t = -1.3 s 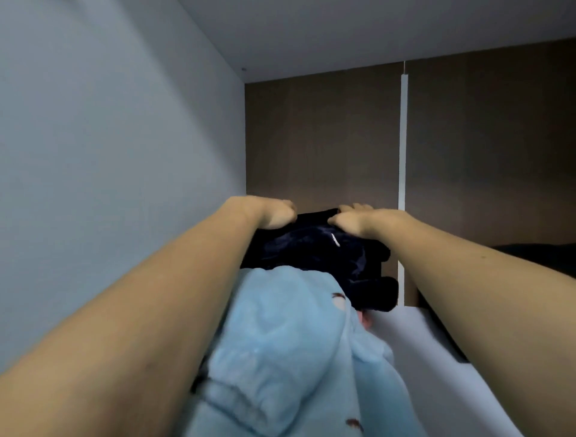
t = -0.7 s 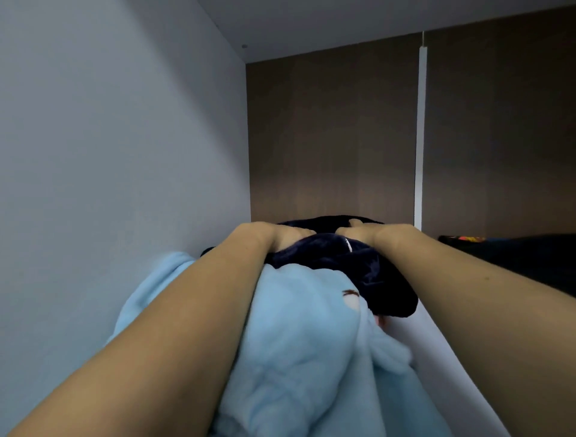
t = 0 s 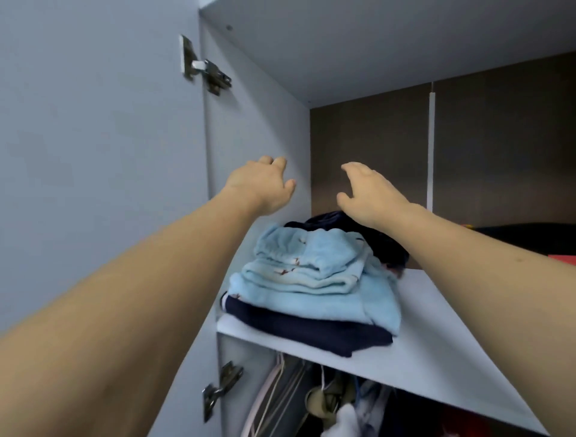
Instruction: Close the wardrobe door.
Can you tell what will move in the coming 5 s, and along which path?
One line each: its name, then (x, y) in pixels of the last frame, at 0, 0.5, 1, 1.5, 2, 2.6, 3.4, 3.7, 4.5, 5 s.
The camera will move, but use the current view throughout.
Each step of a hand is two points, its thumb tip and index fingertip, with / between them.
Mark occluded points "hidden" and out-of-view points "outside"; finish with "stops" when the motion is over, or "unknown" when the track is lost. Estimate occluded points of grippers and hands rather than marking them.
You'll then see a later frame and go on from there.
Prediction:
plain white wardrobe door: (104, 198) (104, 198) (128, 285) (128, 297) (203, 331) (297, 300) (318, 310) outside stops
left hand: (292, 176)/(280, 157) (157, 200)/(154, 162) unknown
right hand: (341, 193)/(345, 162) (239, 198)/(238, 145) outside unknown

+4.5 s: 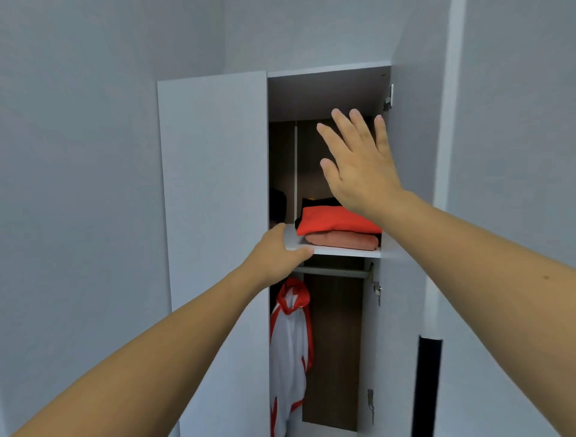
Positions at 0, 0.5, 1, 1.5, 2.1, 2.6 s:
white wardrobe door with black handle: (416, 257) (434, 261) (407, 260) (344, 241) (331, 226) (334, 226)
left hand: (313, 248)/(297, 229) (448, 267)/(407, 278) (401, 265)/(376, 234) (294, 251)/(290, 214) (268, 236)/(263, 204) (271, 232)/(267, 203)
right hand: (327, 158)/(323, 123) (460, 159)/(465, 132) (406, 190)/(402, 164) (313, 231)/(314, 191) (289, 227)/(288, 197) (292, 225)/(290, 198)

